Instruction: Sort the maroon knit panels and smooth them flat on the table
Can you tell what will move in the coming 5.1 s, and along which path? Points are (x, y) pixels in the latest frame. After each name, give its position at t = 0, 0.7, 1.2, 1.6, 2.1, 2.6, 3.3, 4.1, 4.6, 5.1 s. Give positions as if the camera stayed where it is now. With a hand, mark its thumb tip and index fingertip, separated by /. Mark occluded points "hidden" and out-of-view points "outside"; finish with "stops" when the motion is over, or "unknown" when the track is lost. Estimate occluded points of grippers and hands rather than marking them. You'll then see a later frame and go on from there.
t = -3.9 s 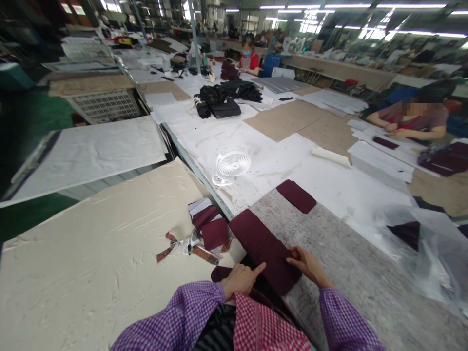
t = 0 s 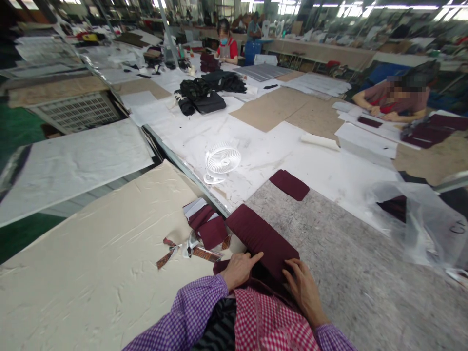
small stack of maroon knit panels: (221, 267) (221, 267) (221, 267) (221, 267) (221, 267) (221, 267) (221, 267) (221, 267) (238, 242) (247, 232)
left hand: (252, 265)/(263, 253) (253, 271)/(265, 258) (252, 272)/(265, 258) (253, 273)/(265, 258) (252, 271)/(264, 258) (250, 271)/(264, 256) (251, 270)/(264, 253) (252, 272)/(263, 254) (234, 213)/(242, 213) (238, 217)/(239, 207)
right hand: (286, 268)/(285, 261) (271, 243)/(266, 239) (268, 245)/(265, 243) (267, 249)/(267, 249) (287, 248)/(291, 249) (286, 244)/(286, 249) (290, 248)/(291, 254) (263, 252)/(266, 236) (275, 248)/(275, 234) (263, 217)/(265, 199)

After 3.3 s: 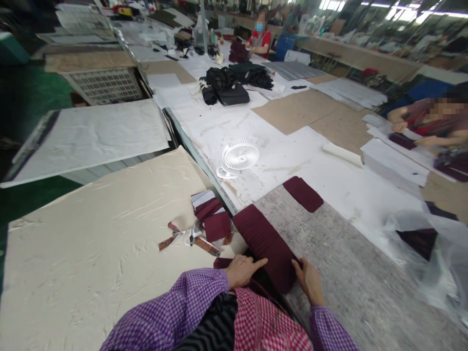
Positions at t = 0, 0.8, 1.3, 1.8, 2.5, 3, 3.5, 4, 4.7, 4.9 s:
small stack of maroon knit panels: (222, 263) (222, 263) (248, 245) (264, 238) (271, 247) (282, 265) (289, 271) (298, 274) (294, 250) (292, 255)
left hand: (251, 273)/(267, 259) (252, 274)/(265, 259) (250, 215)/(256, 216) (264, 223)/(260, 211) (266, 233)/(263, 215) (288, 251)/(280, 231) (302, 257)/(291, 238) (320, 272)/(304, 240) (285, 230)/(278, 214) (282, 228)/(281, 216)
right hand: (294, 259)/(294, 265) (266, 257)/(271, 242) (282, 257)/(282, 242) (286, 228)/(289, 208) (303, 242)/(302, 235) (322, 254)/(329, 250) (347, 282)/(341, 290) (331, 279)/(328, 278) (324, 273)/(307, 262) (311, 256)/(305, 264)

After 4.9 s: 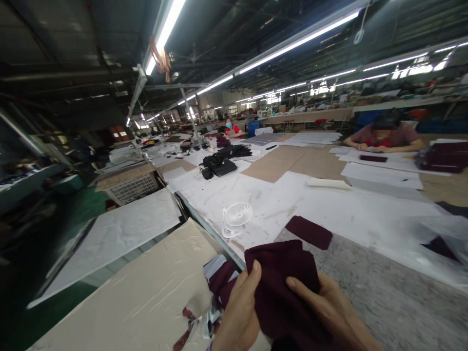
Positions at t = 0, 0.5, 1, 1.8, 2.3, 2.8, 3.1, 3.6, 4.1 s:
small stack of maroon knit panels: (282, 289) (280, 279) (273, 287) (267, 288) (267, 296) (269, 296) (262, 291) (265, 293) (270, 291)
left hand: (255, 260)/(263, 253) (235, 246)/(261, 245) (241, 253)/(263, 252) (251, 269)/(255, 258) (258, 277)/(262, 265) (260, 273)/(262, 265) (258, 273)/(262, 262) (252, 268)/(253, 262) (252, 266)/(255, 259)
right hand: (285, 278)/(291, 292) (301, 276)/(304, 289) (276, 268)/(280, 281) (293, 258)/(291, 256) (275, 267)/(271, 260) (285, 269)/(277, 271) (284, 272)/(275, 276) (282, 292)/(275, 286) (279, 279)/(268, 284)

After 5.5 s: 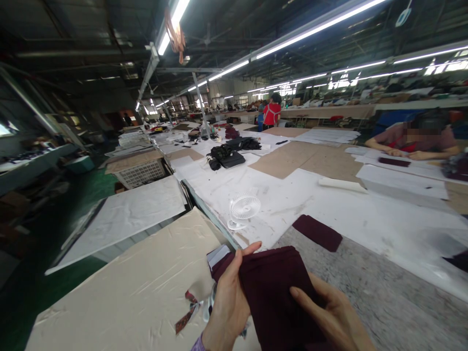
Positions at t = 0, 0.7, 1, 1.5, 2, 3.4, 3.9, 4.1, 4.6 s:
small stack of maroon knit panels: (279, 296) (277, 294) (276, 295) (267, 298) (267, 302) outside (327, 342) stops
left hand: (241, 248)/(257, 242) (265, 274)/(259, 249) (262, 269)/(259, 250) (255, 268)/(251, 251) (256, 274)/(253, 256) (312, 339)/(307, 333) (299, 327)/(297, 334) (298, 327)/(297, 334) (299, 328)/(298, 338)
right hand: (291, 286)/(280, 278) (287, 282)/(279, 276) (286, 285)/(285, 290) (288, 295)/(286, 292) (293, 303)/(289, 309) (349, 328)/(354, 342) (330, 316)/(334, 323) (330, 315)/(333, 321) (329, 315)/(332, 317)

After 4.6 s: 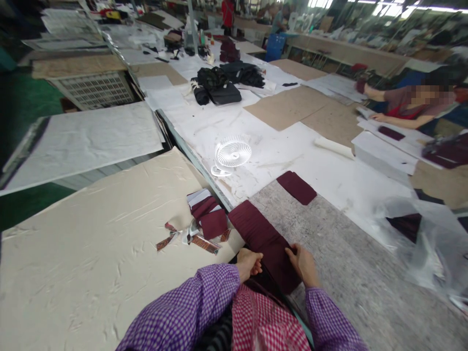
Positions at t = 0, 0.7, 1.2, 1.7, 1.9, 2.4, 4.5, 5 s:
small stack of maroon knit panels: (280, 263) (278, 264) (279, 263) (278, 264) (278, 264) (278, 265) (273, 252) hidden
small stack of maroon knit panels: (214, 223) (214, 223) (214, 223) (214, 223) (214, 223) (214, 223) (216, 224) (231, 219)
left hand: (262, 254)/(260, 260) (263, 253)/(258, 260) (267, 272)/(265, 273) (261, 256)/(261, 251) (264, 257)/(263, 258) (269, 265)/(267, 271) (211, 222)/(212, 217) (221, 220)/(222, 218)
right hand: (287, 248)/(288, 248) (280, 246)/(276, 238) (289, 262)/(284, 258) (284, 262)/(280, 256) (284, 261)/(280, 256) (283, 262)/(279, 256) (268, 255)/(267, 239) unknown

